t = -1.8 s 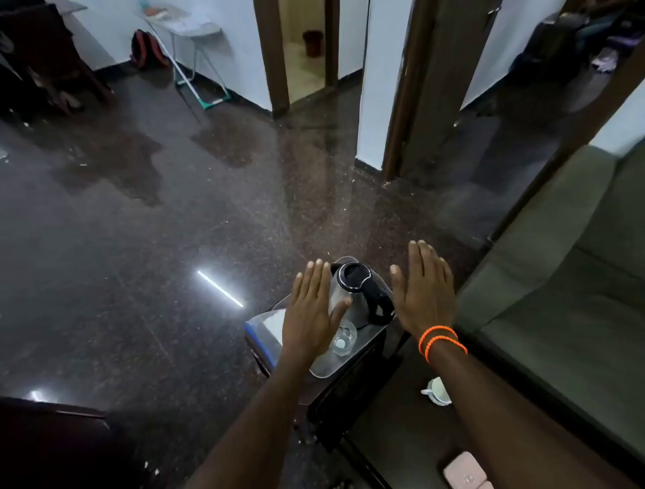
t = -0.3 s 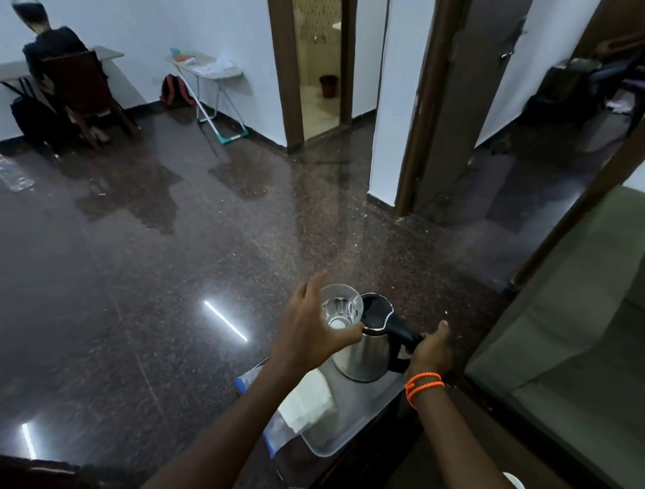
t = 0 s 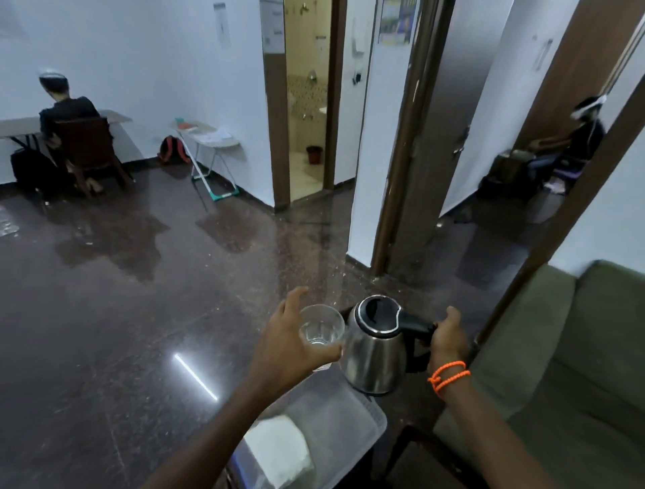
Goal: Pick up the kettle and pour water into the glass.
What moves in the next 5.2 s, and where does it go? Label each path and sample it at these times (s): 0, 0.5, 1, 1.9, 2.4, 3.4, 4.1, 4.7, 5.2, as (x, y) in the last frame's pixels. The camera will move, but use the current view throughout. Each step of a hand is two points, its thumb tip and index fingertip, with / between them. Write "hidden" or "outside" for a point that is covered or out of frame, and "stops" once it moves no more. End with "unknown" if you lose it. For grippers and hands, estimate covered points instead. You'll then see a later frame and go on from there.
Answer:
steel electric kettle: (377, 346) (482, 212) (564, 130) (625, 87) outside outside (463, 245) (376, 361) (347, 395)
clear drinking glass: (321, 333) (354, 254) (394, 258) (395, 301) (387, 310) (388, 302) (350, 300) (303, 354) (309, 386)
left hand: (349, 346)/(310, 285) (401, 247)/(325, 142) (454, 243)/(369, 89) (467, 305)/(375, 111) (463, 325)/(371, 131) (456, 314)/(366, 144) (395, 318)/(320, 193) (326, 373)/(282, 301) (326, 402)/(296, 344)
right hand: (449, 309)/(428, 326) (629, 49)/(562, 104) outside outside outside outside (585, 46)/(545, 123) (448, 327)/(431, 337) (391, 381)/(380, 392)

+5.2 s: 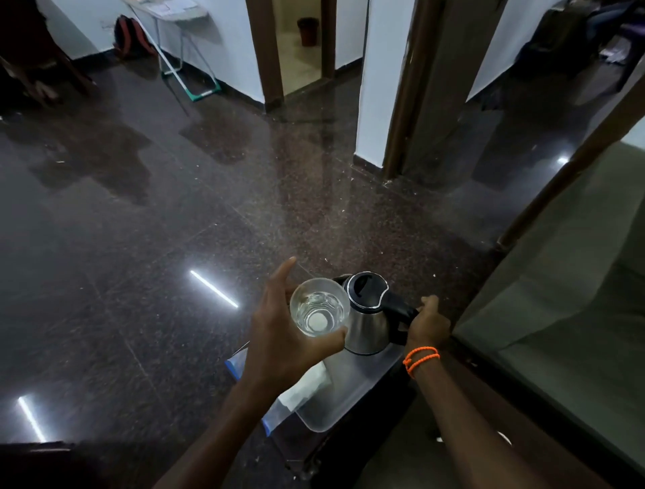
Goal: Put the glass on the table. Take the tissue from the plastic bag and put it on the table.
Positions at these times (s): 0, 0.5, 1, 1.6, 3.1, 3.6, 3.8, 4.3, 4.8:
clear drinking glass: (319, 310) (348, 318) (438, 351) (619, 472) (578, 487) stops
plastic zip bag with blue seal: (297, 391) (297, 391) (297, 391) (297, 391) (297, 391) (297, 391) (297, 391) (290, 363) (279, 350)
left hand: (346, 336)/(296, 260) (373, 345)/(334, 274) (483, 389)/(439, 302) outside (492, 462)/(473, 416) (273, 402)/(262, 386) (252, 395)/(246, 385) (258, 389)/(259, 375) (270, 371)/(269, 364)
right hand: (426, 297)/(412, 310) (414, 314)/(405, 326) (457, 396)/(478, 349) outside (491, 471)/(539, 455) (274, 432)/(287, 396) (257, 406)/(266, 384) (271, 408)/(281, 380) (307, 362)/(304, 360)

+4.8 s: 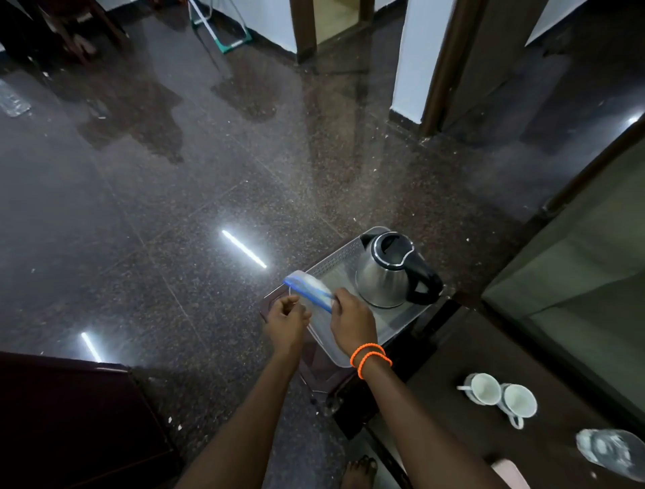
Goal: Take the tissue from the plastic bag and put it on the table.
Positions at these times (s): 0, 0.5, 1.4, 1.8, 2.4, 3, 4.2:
plastic zip bag with blue seal: (309, 289) (463, 229) hidden hidden hidden hidden outside
left hand: (299, 309)/(299, 303) (438, 231)/(461, 244) unknown
right hand: (336, 302)/(333, 301) (536, 224)/(532, 207) unknown

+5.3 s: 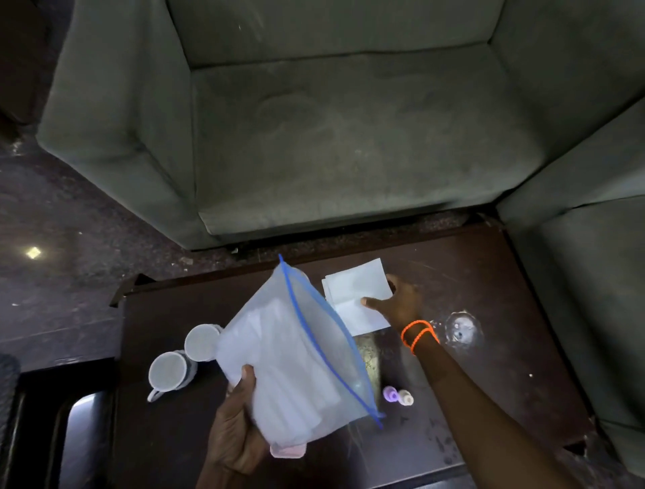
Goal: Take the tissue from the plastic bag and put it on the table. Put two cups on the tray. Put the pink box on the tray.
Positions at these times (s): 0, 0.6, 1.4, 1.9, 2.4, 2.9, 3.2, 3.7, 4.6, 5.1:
plastic zip bag with blue seal: (297, 361) (396, 342) (485, 380) (485, 363) stops
small white cup: (170, 372) (170, 372) (170, 372) (170, 372) (172, 367) (138, 383) outside outside outside outside
small white cup: (205, 343) (205, 343) (205, 343) (205, 343) (199, 344) (176, 359) (2, 467) outside outside outside
left hand: (256, 363)/(276, 346) (364, 350)/(361, 331) (467, 459)/(459, 437) (321, 388)/(325, 375) (179, 387)/(157, 348) (142, 404)/(117, 378) outside outside outside outside/(98, 479)
right hand: (362, 302)/(375, 286) (439, 314)/(437, 309) (477, 338)/(462, 320) (357, 362)/(351, 344) (198, 366)/(189, 317) (164, 383)/(165, 342) outside outside outside outside/(193, 457)

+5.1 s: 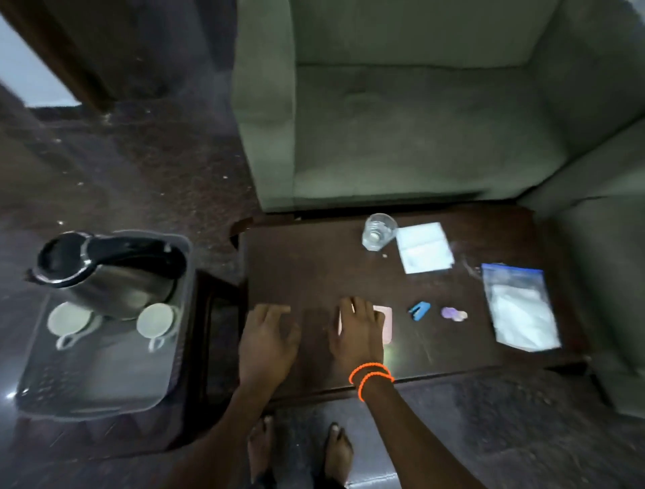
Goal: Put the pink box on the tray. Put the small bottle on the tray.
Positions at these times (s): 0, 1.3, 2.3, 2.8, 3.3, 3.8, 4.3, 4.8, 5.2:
pink two-part box: (379, 325) (240, 325) (103, 377) stops
small purple bottle: (450, 314) (450, 314) (450, 314) (450, 314) (450, 314) (450, 314) (451, 312) (398, 289) (262, 290)
small beige bottle: (461, 316) (461, 316) (461, 316) (461, 316) (461, 316) (461, 316) (461, 317) (409, 295) (283, 286)
left hand: (295, 332)/(287, 313) (223, 362)/(227, 303) (74, 400)/(102, 347) (115, 358)/(121, 344) (336, 318)/(339, 311) (434, 324)/(435, 314) (454, 310)/(446, 314) (401, 290)/(395, 294) (268, 289)/(253, 303)
right hand: (328, 332)/(340, 311) (260, 357)/(244, 308) (105, 396)/(118, 365) (151, 344)/(159, 322) (355, 324)/(361, 311) (467, 330)/(471, 322) (463, 318)/(466, 323) (409, 295)/(413, 297) (279, 287)/(284, 290)

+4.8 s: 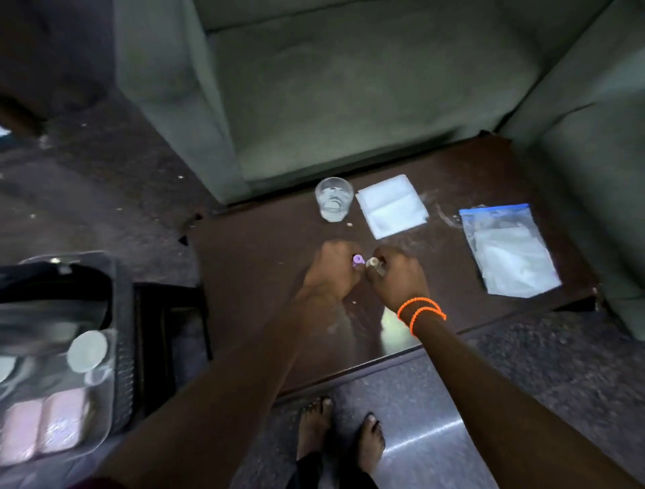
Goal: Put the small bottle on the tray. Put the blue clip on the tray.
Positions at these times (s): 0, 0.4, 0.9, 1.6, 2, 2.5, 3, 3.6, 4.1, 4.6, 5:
small purple bottle: (358, 260) (186, 296) (35, 423) (47, 429) (54, 433) stops
small beige bottle: (373, 263) (214, 285) (41, 399) (59, 405) (59, 405) (59, 405) (59, 405) (59, 405) hidden hidden hidden
blue clip: (397, 277) (397, 277) (397, 277) (397, 277) (397, 277) (397, 277) (394, 276) (269, 271) (9, 374) (1, 433) outside
left hand: (360, 260)/(355, 266) (189, 293)/(178, 313) (33, 425)/(35, 430) (65, 417)/(52, 405) (222, 327)/(219, 310) (393, 302)/(388, 293) (399, 283)/(388, 270) (267, 286)/(261, 272) (15, 393)/(8, 378) (6, 435)/(1, 438) (10, 426)/outside
right hand: (371, 264)/(377, 265) (207, 288)/(218, 289) (43, 401)/(47, 393) (61, 397)/(55, 378) (259, 322)/(255, 309) (421, 293)/(427, 289) (401, 282)/(392, 266) (286, 274)/(269, 259) (30, 368)/(1, 361) outside (33, 398)/(13, 400)

